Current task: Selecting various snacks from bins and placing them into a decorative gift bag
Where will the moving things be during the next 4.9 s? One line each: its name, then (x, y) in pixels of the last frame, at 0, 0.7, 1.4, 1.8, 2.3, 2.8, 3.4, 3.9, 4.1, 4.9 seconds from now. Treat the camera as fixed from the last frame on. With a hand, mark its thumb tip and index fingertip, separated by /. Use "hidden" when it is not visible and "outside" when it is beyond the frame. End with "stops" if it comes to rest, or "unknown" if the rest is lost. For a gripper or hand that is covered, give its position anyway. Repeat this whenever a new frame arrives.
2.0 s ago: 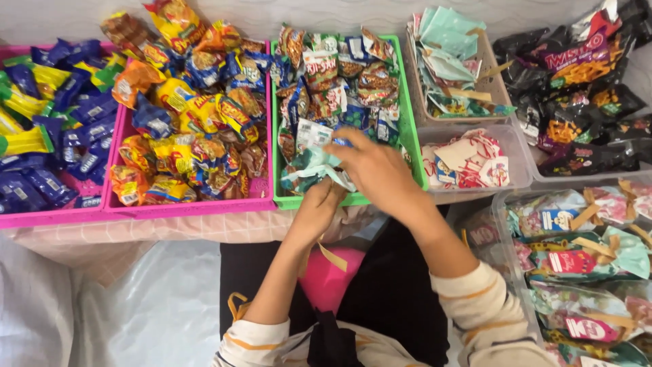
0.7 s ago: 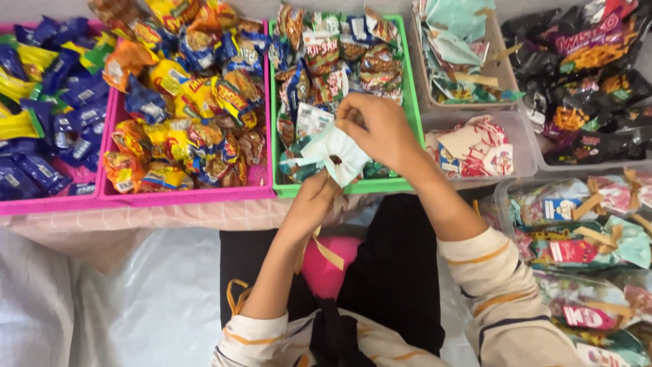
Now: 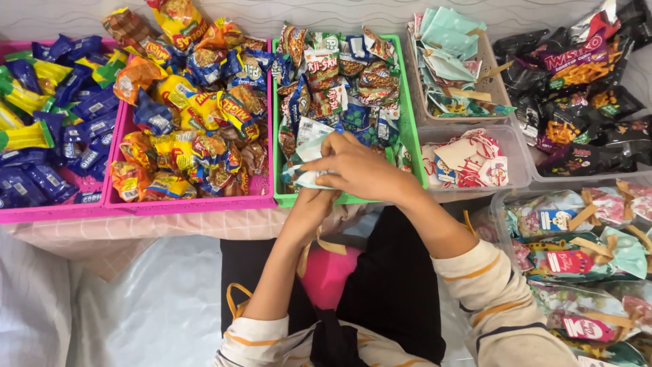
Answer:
mint giraffe-print gift bag with gold ribbon: (314, 163) (314, 139) (324, 156) (316, 150) (315, 153) (314, 138) (313, 149) stops
blue and white gift tag: hidden hidden hidden hidden hidden (447, 189) (435, 161) (345, 204) (338, 203) (332, 199)
left hand: (334, 179)/(341, 194) (312, 152)/(330, 152) (326, 172)/(338, 182) (317, 163)/(331, 165) (309, 175)/(315, 170) (317, 165)/(321, 154) (311, 178)/(317, 171) (320, 185)/(323, 176) stops
right hand: (317, 178)/(308, 172) (456, 173)/(454, 162) (460, 175)/(449, 148) (469, 158)/(468, 143) (439, 177)/(432, 173) (461, 199)/(452, 191) (445, 161)/(438, 153) (345, 189)/(333, 185) (343, 187)/(342, 170) (338, 183)/(333, 169)

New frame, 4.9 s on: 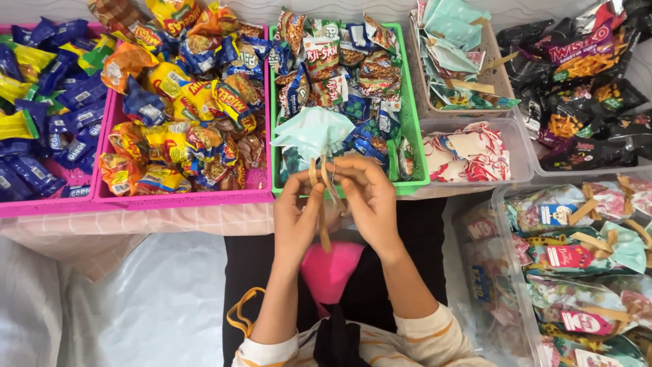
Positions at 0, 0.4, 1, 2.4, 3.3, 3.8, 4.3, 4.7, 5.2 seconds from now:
blue and white gift tag: (334, 194) (337, 203) (335, 205) hidden hidden hidden (324, 186) (317, 181) (316, 181)
left hand: (321, 183)/(322, 170) (323, 182)/(325, 173) (324, 180)/(328, 175) (318, 174)/(322, 169) (323, 168)/(312, 156) (329, 170)/(313, 152) (310, 164)/(315, 156) (299, 167)/(301, 163) (305, 178)/(302, 174)
right hand: (341, 177)/(335, 162) (351, 189)/(337, 178) (348, 185)/(325, 173) (384, 165)/(382, 156) (345, 179)/(337, 173) (333, 183)/(328, 182) (324, 176)/(322, 173) (319, 160)/(315, 157) (317, 156)/(309, 152)

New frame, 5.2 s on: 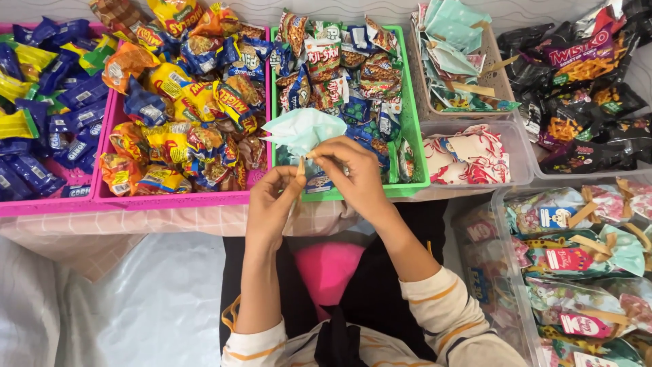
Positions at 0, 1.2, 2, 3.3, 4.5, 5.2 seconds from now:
blue and white gift tag: (318, 182) (318, 178) (320, 177) (322, 175) (325, 171) (322, 166)
left hand: (306, 179)/(303, 175) (309, 171)/(301, 170) (309, 158)/(312, 154) (312, 153)/(315, 151) (280, 131)/(276, 123) (315, 159)/(285, 119)
right hand: (319, 157)/(311, 153) (318, 152)/(311, 150) (318, 146)/(322, 140) (326, 143)/(327, 124) (345, 136)/(346, 139) (342, 164)/(349, 123)

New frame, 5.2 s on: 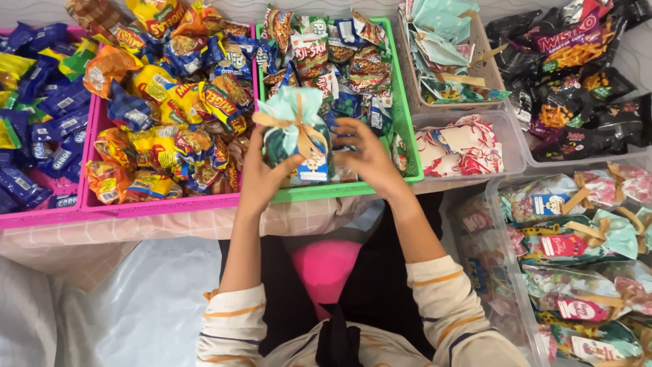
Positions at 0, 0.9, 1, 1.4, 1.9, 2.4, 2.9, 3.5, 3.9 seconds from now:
mint giraffe-print gift bag with gold ribbon: (296, 138) (360, 126) (389, 131) (583, 191) outside (650, 346) (641, 334) stops
blue and white gift tag: (313, 165) (351, 161) (371, 165) (507, 209) (607, 348) (553, 339) (547, 353) hidden hidden
left hand: (305, 159)/(273, 119) (315, 150)/(306, 117) (309, 147)/(315, 133) (316, 169)/(312, 160) (303, 163)/(302, 154) (303, 162)/(299, 155) (300, 160)/(295, 153) (311, 167)/(310, 158) (314, 164)/(313, 156)
right hand: (333, 162)/(338, 121) (352, 172)/(376, 118) (374, 173)/(403, 122) (516, 220)/(567, 201) (609, 353)/outside (556, 357)/(613, 360) outside (534, 156)/(532, 145) (453, 79)/(448, 78)

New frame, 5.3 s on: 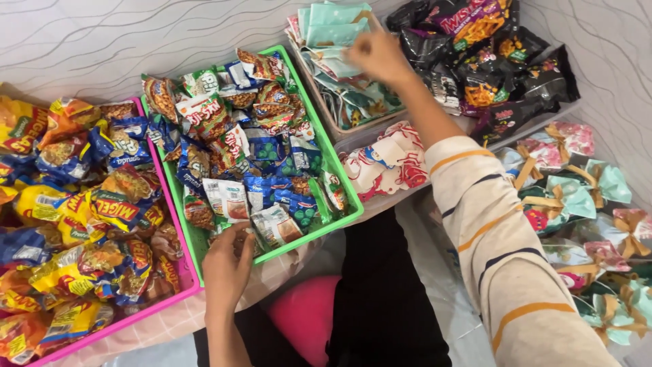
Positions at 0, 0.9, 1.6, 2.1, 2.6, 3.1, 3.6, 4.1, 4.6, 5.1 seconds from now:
mint giraffe-print gift bag with gold ribbon: hidden hidden (337, 63) (333, 13) (390, 88) (407, 146) (433, 120) (428, 110) (423, 115) (427, 120)
black and purple Twistko snack packet: (514, 117) (514, 117) (514, 117) (514, 117) (514, 117) (514, 117) (514, 117) (514, 117) (500, 124) (526, 39)
left hand: (249, 236)/(249, 225) (251, 236)/(249, 226) (252, 232)/(256, 223) (266, 202)/(273, 191) (375, 63)/(408, 7) (398, 83)/(409, 82) (415, 96)/(423, 86) (393, 96)/(409, 63) (393, 98)/(405, 68) (406, 107)/(416, 78)
right hand: (342, 56)/(353, 63) (346, 79)/(324, 69) (363, 69)/(337, 66) outside (440, 22)/(435, 17) (436, 99)/(438, 85) (446, 136)/(424, 95) (503, 82)/(505, 84) (485, 110)/(497, 112) (553, 41)/outside

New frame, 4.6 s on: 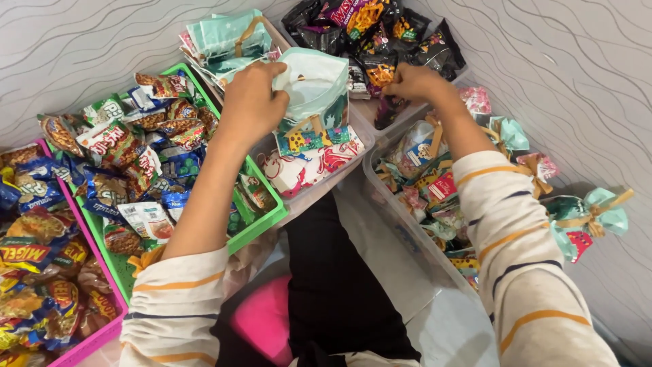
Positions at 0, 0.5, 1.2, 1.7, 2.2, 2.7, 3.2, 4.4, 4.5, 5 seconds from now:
mint giraffe-print gift bag with gold ribbon: (313, 104) (317, 108) (309, 123) (309, 121) (294, 95) (289, 102) (310, 136) (303, 138) (305, 138) (299, 138)
black and purple Twistko snack packet: (399, 100) (351, 19) (330, 74) (321, 85) (311, 75) (300, 80) (308, 93) hidden hidden hidden
left hand: (278, 93)/(284, 64) (292, 99)/(297, 71) (283, 101)/(300, 77) (297, 93)/(299, 56) (325, 125)/(307, 124) (329, 129)/(327, 138) (289, 68)/(275, 54) (287, 101)/(312, 77) (291, 97)/(316, 70) (268, 96)/(287, 68)
right hand: (382, 89)/(395, 89) (370, 17)/outside (361, 77)/(321, 43) (344, 99)/(298, 53) (318, 94)/(317, 58) (310, 96)/(312, 61) (313, 105)/(314, 79) (328, 120)/(337, 122) (337, 116)/(339, 122) (323, 104)/(319, 117)

